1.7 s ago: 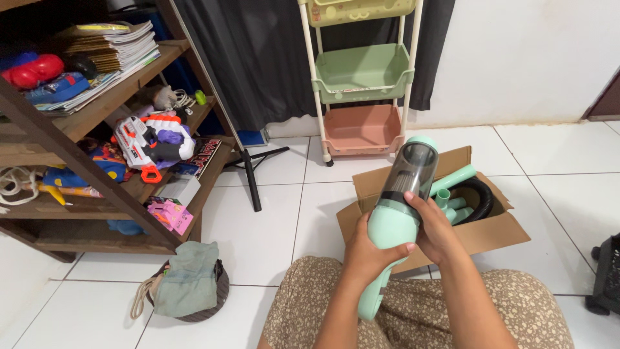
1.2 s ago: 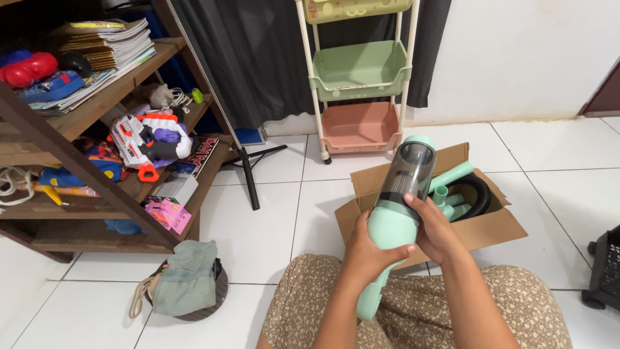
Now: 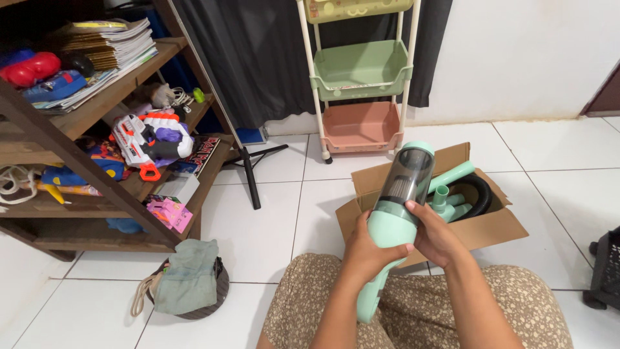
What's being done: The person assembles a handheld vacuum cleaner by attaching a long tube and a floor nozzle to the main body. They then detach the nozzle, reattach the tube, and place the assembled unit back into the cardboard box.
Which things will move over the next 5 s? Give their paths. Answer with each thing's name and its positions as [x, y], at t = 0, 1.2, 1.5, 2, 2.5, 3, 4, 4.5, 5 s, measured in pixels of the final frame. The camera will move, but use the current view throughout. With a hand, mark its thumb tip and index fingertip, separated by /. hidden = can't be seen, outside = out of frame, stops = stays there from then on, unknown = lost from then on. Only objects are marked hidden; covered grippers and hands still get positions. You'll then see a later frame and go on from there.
mint green handheld vacuum cleaner: [395, 219] [386, 219] [385, 221] [371, 217] [355, 235] [359, 233] [401, 208] [399, 209] [392, 211]
left hand: [411, 250]/[368, 210] [401, 253]/[356, 212] [402, 253]/[355, 213] [392, 242]/[347, 204] [344, 210]/[332, 212] [354, 215]/[339, 210] [387, 253]/[366, 206] [398, 251]/[366, 206] [398, 255]/[360, 206]
right hand: [411, 202]/[399, 202] [388, 209]/[378, 214] [386, 207]/[379, 213] [379, 210]/[370, 208] [360, 219]/[353, 219] [368, 217]/[360, 219] [417, 204]/[398, 201] [413, 205]/[395, 206] [395, 209]/[382, 213]

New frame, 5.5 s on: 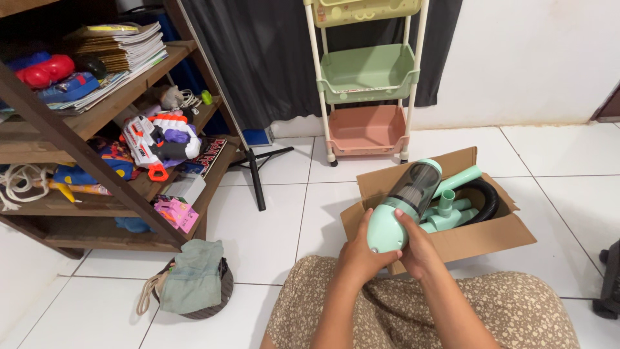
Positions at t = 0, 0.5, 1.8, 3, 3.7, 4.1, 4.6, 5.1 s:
mint green handheld vacuum cleaner: [397, 213] [398, 213] [399, 214] [402, 198] [399, 220] [397, 222] [399, 221] [405, 219]
left hand: [401, 258]/[367, 209] [402, 257]/[366, 211] [404, 256]/[367, 211] [400, 218]/[371, 188] [397, 234]/[374, 206] [393, 236]/[381, 206] [393, 233]/[383, 204] [397, 233]/[394, 200]

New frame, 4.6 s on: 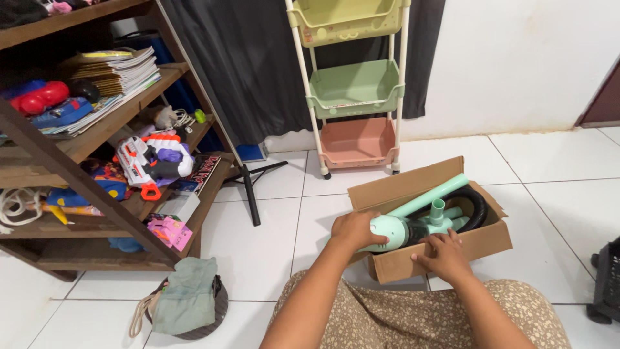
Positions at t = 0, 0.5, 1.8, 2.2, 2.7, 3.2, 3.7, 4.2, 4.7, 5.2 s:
mint green handheld vacuum cleaner: [392, 232] [399, 229] [398, 229] [397, 226] [394, 224] [395, 223] [396, 225] [386, 216] [421, 212] [450, 207]
left hand: [387, 244]/[377, 215] [392, 243]/[388, 211] [387, 245]/[376, 223] [384, 240]/[375, 220] [382, 237]/[375, 211] [386, 236]/[377, 209] [384, 236]/[370, 211] [377, 210]/[369, 195] [427, 185]/[427, 195] [434, 228]/[420, 189]
right hand: [414, 258]/[424, 242] [415, 257]/[427, 241] [413, 257]/[426, 240] [414, 256]/[431, 237] [412, 255]/[430, 239] [412, 255]/[433, 237] [413, 256]/[435, 236] [411, 255]/[434, 235] [404, 249]/[434, 221] [465, 204]/[460, 205]

